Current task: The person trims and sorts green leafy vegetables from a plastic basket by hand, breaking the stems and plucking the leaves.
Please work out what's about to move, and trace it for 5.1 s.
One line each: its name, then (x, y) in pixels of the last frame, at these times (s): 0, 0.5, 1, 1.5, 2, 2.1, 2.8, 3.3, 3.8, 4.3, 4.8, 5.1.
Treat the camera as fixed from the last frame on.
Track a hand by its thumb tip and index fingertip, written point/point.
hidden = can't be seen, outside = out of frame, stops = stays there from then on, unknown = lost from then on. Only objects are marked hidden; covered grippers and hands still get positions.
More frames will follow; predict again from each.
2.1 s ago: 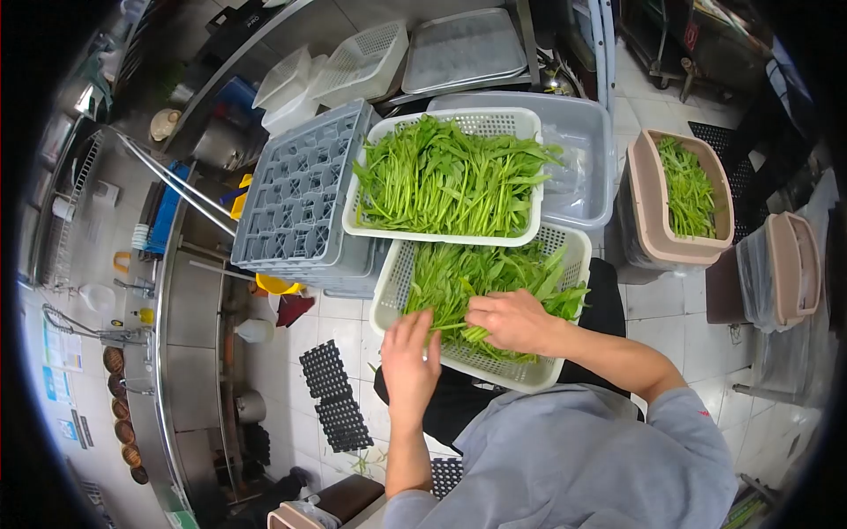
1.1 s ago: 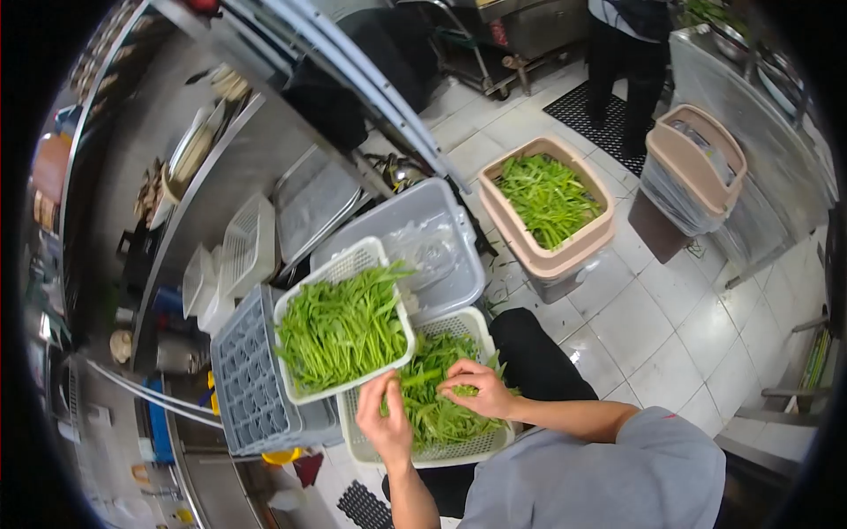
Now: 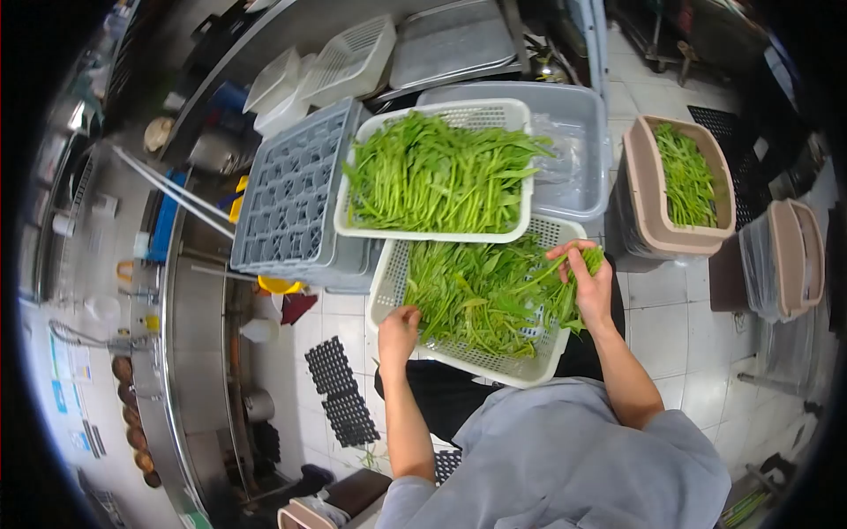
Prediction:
thick bunch of leafy green stems: (574, 284) (568, 288) (526, 291) (516, 297) (526, 310) (530, 312) (559, 299) (550, 297) (541, 302) (527, 307) (531, 308) (543, 302)
left hand: (415, 312)/(412, 306) (405, 314)/(401, 312) (405, 310)/(402, 300) (440, 310)/(439, 301) (465, 319)/(463, 315) (469, 315)/(467, 311) (629, 206)/(635, 178) (484, 314)/(482, 291) (465, 331)/(470, 322) (472, 317)/(462, 296) (497, 315)/(497, 303) (475, 280)/(480, 272)
right hand: (571, 249)/(563, 248) (561, 253)/(555, 247) (477, 307)/(467, 292) (469, 314)/(456, 299) (478, 332)/(480, 319) (483, 330)/(481, 317) (547, 275)/(543, 266) (536, 265)/(528, 263) (512, 277)/(507, 268) (493, 287)/(497, 287) (502, 288)/(505, 287) (522, 274)/(522, 275)

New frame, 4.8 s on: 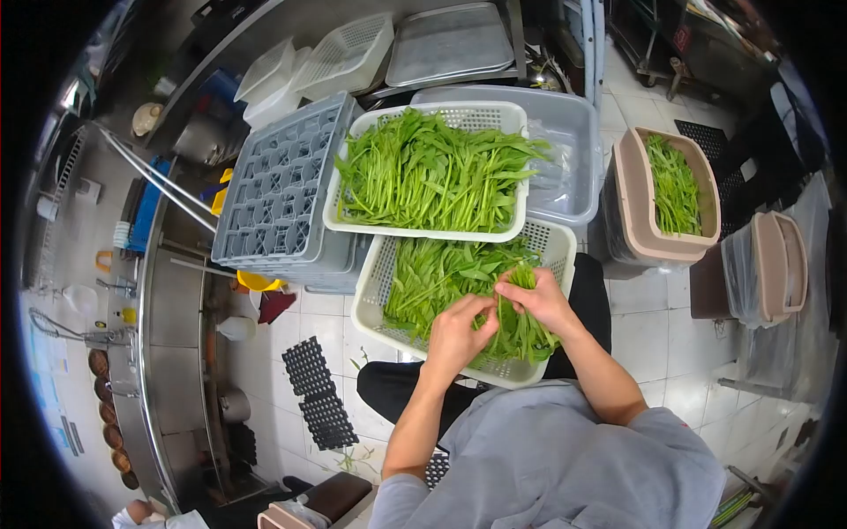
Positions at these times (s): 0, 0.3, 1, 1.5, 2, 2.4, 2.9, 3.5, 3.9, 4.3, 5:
thick bunch of leafy green stems: (524, 308) (530, 304) (549, 296) (544, 295) (545, 285) (482, 167) (373, 169) stops
small bunch of leafy green stems: hidden hidden hidden hidden hidden hidden hidden hidden (426, 290) (451, 291) (484, 323)
left hand: (493, 314)/(492, 302) (477, 276)/(483, 267) (524, 251)/(526, 240) (468, 326)/(473, 309) (421, 327)/(423, 315) (415, 327)/(417, 319) (409, 326)/(414, 319) (417, 318)/(417, 315) (420, 298)/(419, 292) (420, 307)/(415, 299) (464, 342)/(461, 336)
right hand: (498, 286)/(500, 286) (517, 274)/(515, 276) (548, 261)/(545, 264) (530, 259)/(528, 263) (534, 250)/(527, 245) (415, 148)/(401, 138) (355, 224)/(332, 199) (523, 308)/(512, 285) (531, 294)/(525, 276) (490, 301)/(481, 288) (474, 342)/(477, 337)

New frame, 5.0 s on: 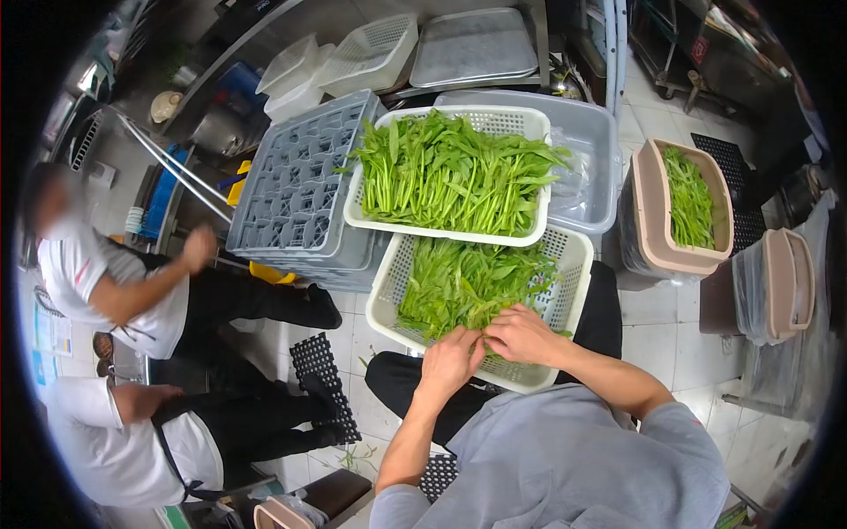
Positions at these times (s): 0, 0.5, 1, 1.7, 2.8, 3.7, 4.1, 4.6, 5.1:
small bunch of leafy green stems: (500, 325) (516, 309) (524, 307) (533, 304) (547, 298) (511, 318) (513, 328) (549, 309) (558, 307)
left hand: (480, 344)/(478, 337) (485, 313)/(483, 309) (735, 194)/(745, 153) (463, 307)/(467, 298) (429, 336)/(425, 333) (468, 335)/(467, 323) (481, 342)/(482, 334) (517, 296)/(515, 295) (746, 226)/(758, 164)
right hand: (490, 344)/(493, 339) (499, 320)/(498, 314) (523, 307)/(521, 295) (556, 271)/(549, 273) (559, 270)/(554, 275) (486, 333)/(488, 324) (492, 344)/(497, 338) (533, 309)/(537, 306) (541, 294)/(541, 287)

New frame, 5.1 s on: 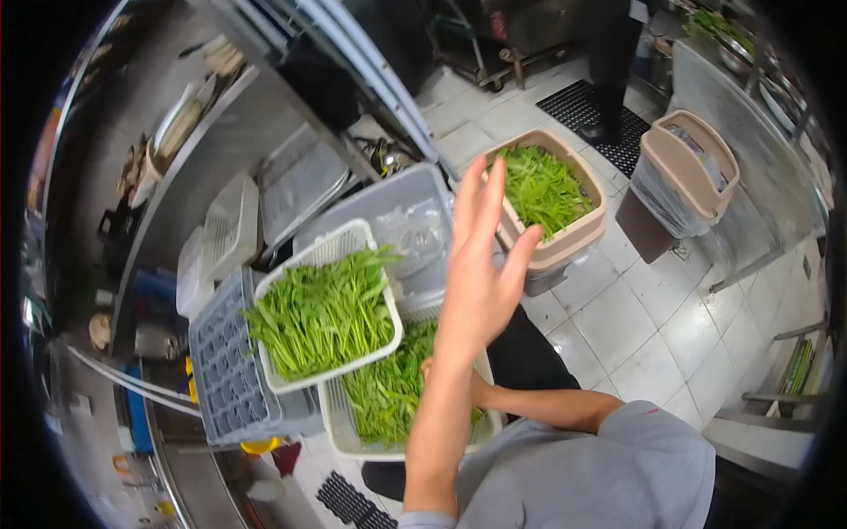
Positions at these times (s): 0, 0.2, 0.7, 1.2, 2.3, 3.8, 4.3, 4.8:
small bunch of leafy green stems: (453, 377) (456, 374) (463, 366) (463, 367) (464, 365) (471, 359) (464, 354) (463, 360)
leafy green sprig: hidden hidden hidden (391, 406) (382, 395) (545, 149) hidden hidden
left hand: (528, 232)/(495, 162) (461, 330)/(458, 292) (420, 396)/(397, 387) (415, 409)/(389, 395) (390, 412)/(376, 401) (532, 187)/(498, 150) (394, 391)/(391, 386) (405, 419)/(403, 420)
right hand: (431, 376)/(431, 369) (451, 343)/(442, 340) (454, 321)/(443, 329) (453, 323)/(444, 332) (453, 324)/(444, 333) (454, 330)/(445, 338) (462, 317)/(448, 326) (448, 326)/(442, 333)

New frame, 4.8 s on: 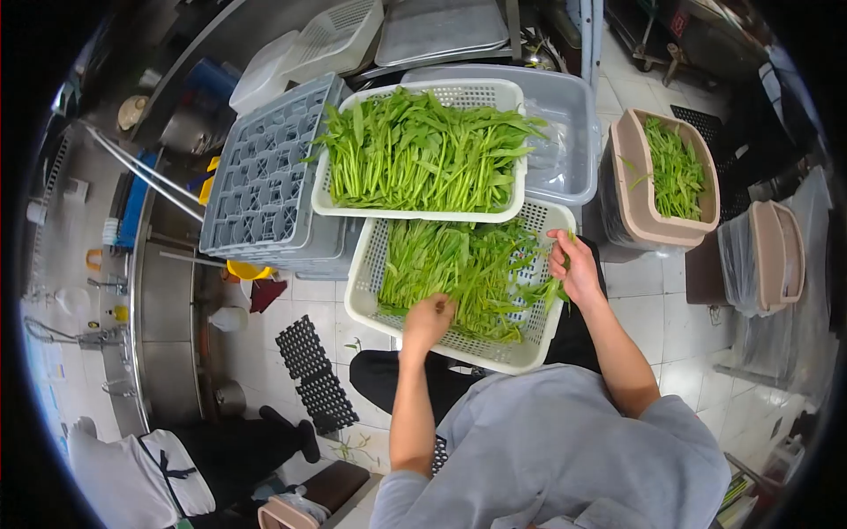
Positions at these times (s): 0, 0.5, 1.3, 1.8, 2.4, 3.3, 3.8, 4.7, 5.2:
small bunch of leafy green stems: (556, 274) (557, 267) (535, 254) (503, 294) (506, 303) (566, 304) (572, 258) (702, 174) (533, 274)
long green stalk with a yellowish leaf: (441, 298) (393, 294) (384, 281) (443, 302) (466, 310) hidden hidden hidden hidden
left hand: (454, 305)/(446, 304) (366, 323)/(363, 315) (339, 324)/(336, 310) (407, 315)/(406, 303) (449, 322)/(448, 311) (719, 177)/(724, 126) (537, 261)/(534, 233) (467, 297)/(475, 281) (472, 273)/(501, 276)
right hand: (562, 231)/(548, 236) (544, 238)/(537, 237) (509, 255)/(506, 248) (452, 307)/(444, 293) (471, 321)/(468, 308) (523, 278)/(525, 269) (564, 228)/(558, 229) (692, 161)/(702, 139) (513, 258)/(515, 267)

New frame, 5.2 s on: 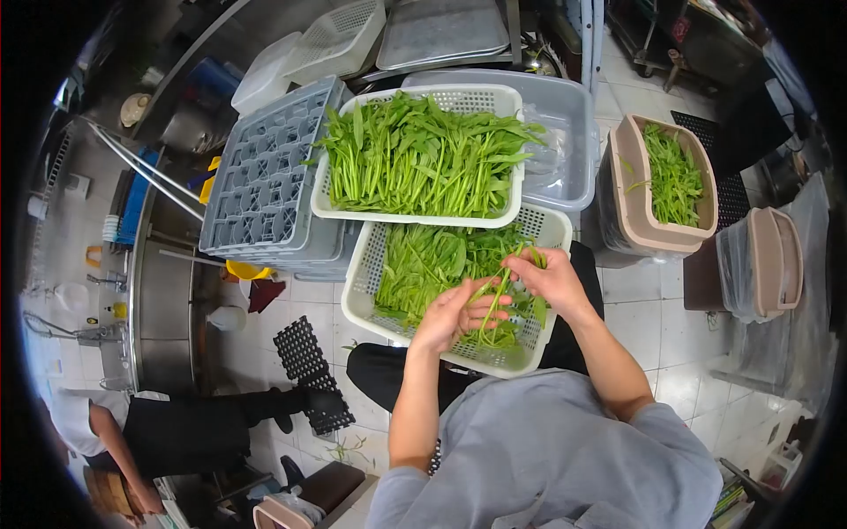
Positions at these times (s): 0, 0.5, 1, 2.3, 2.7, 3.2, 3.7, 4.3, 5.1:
small bunch of leafy green stems: (528, 279) (559, 263) (730, 204) (509, 326) (512, 306) (527, 293) (641, 227) (578, 260) (545, 261)
left hand: (468, 277)/(497, 281) (446, 297)/(449, 293) (501, 318)/(491, 319) (462, 344)/(459, 335) (427, 318)/(427, 312) (455, 281)/(452, 267) (482, 278)/(477, 262) (499, 285)/(502, 273) (455, 301)/(450, 303)
right hand: (508, 264)/(510, 273) (565, 229)/(564, 239) (718, 190)/(727, 178) (485, 344)/(482, 335) (490, 305)/(486, 299) (524, 263)/(517, 267) (680, 193)/(668, 182) (616, 212)/(584, 201) (564, 222)/(540, 229)

